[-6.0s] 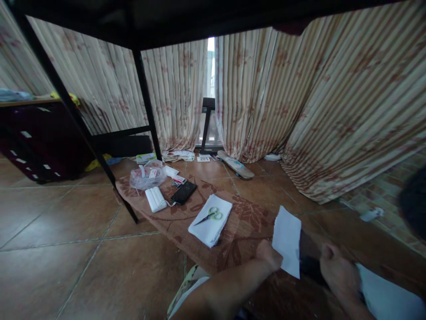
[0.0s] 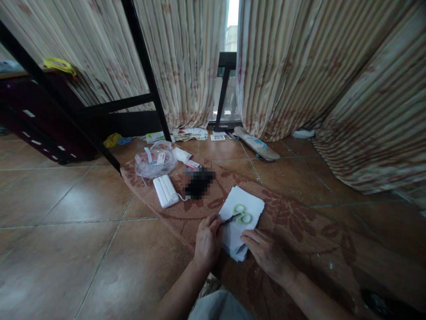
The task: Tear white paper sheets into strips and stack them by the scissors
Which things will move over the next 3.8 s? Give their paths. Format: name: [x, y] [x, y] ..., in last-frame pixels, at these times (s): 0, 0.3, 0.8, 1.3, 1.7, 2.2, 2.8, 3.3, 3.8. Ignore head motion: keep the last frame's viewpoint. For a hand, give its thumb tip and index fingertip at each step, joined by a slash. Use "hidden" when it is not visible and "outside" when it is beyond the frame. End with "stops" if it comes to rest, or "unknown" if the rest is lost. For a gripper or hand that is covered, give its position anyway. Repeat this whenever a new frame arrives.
white torn paper sheet: [240, 222] [242, 220] [261, 234] [295, 267] [301, 270] [303, 264] [304, 257] stops
left hand: [220, 227]/[225, 222] [220, 226]/[225, 224] [220, 226]/[224, 224] [232, 239]/[237, 231] outside/[309, 312] unknown
right hand: [247, 242]/[239, 241] [246, 240]/[241, 242] [286, 267]/[271, 252] [327, 314]/[307, 297] [318, 291]/[299, 276] [245, 253]/[237, 252] [241, 240]/[240, 242] [242, 234]/[239, 230] [251, 241]/[243, 247]

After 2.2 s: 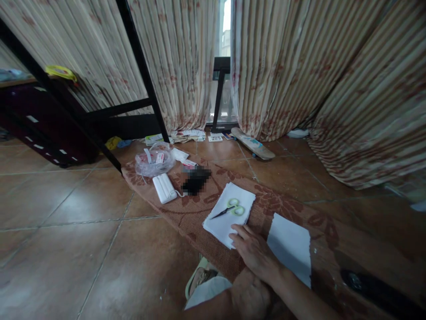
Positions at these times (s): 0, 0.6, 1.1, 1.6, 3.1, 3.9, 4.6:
white torn paper sheet: [230, 216] [229, 215] [231, 215] [230, 214] [286, 253] stops
right hand: [237, 241]/[230, 240] [233, 230]/[233, 232] [234, 224]/[231, 221] [242, 229]/[234, 235] [313, 305]/[290, 282] [309, 302]/[291, 282] [308, 301]/[291, 283]

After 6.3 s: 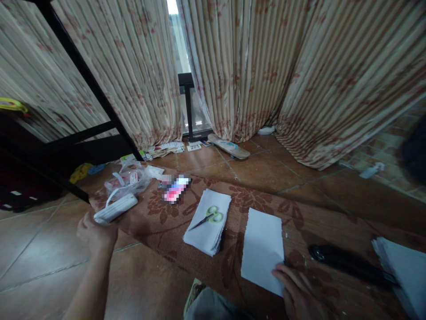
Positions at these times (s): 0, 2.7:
right hand: [286, 288]/[272, 274] [244, 235]/[236, 231]

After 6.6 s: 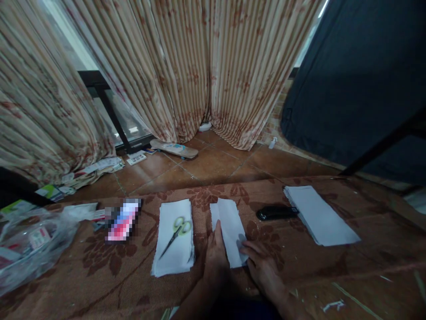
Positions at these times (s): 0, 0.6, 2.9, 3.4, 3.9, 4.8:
white torn paper sheet: [174, 237] [174, 237] [172, 240] [173, 238] [230, 230] [231, 226]
left hand: [232, 248]/[218, 222] [216, 251]/[213, 224] unknown
right hand: [252, 257]/[238, 254] [254, 258]/[239, 251] [179, 251]/[180, 257] [205, 252]/[197, 256] [248, 255]/[244, 258] [258, 243]/[252, 248]

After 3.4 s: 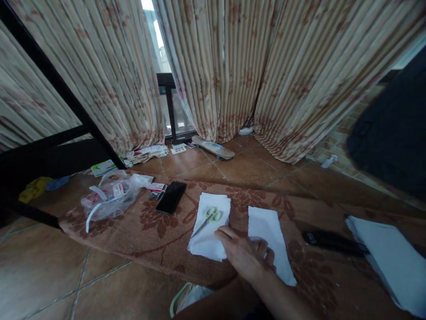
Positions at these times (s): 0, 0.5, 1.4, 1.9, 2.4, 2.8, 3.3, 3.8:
white torn paper sheet: [211, 225] [269, 239] [270, 235] [265, 231] [266, 234] [268, 235] [273, 237] [267, 241]
right hand: [242, 249]/[234, 249] [291, 272]/[284, 273] [306, 264]/[295, 267] [301, 274]/[299, 252] outside/[317, 316] [288, 262]/[282, 259] [290, 274]/[275, 266] [289, 275]/[271, 261]

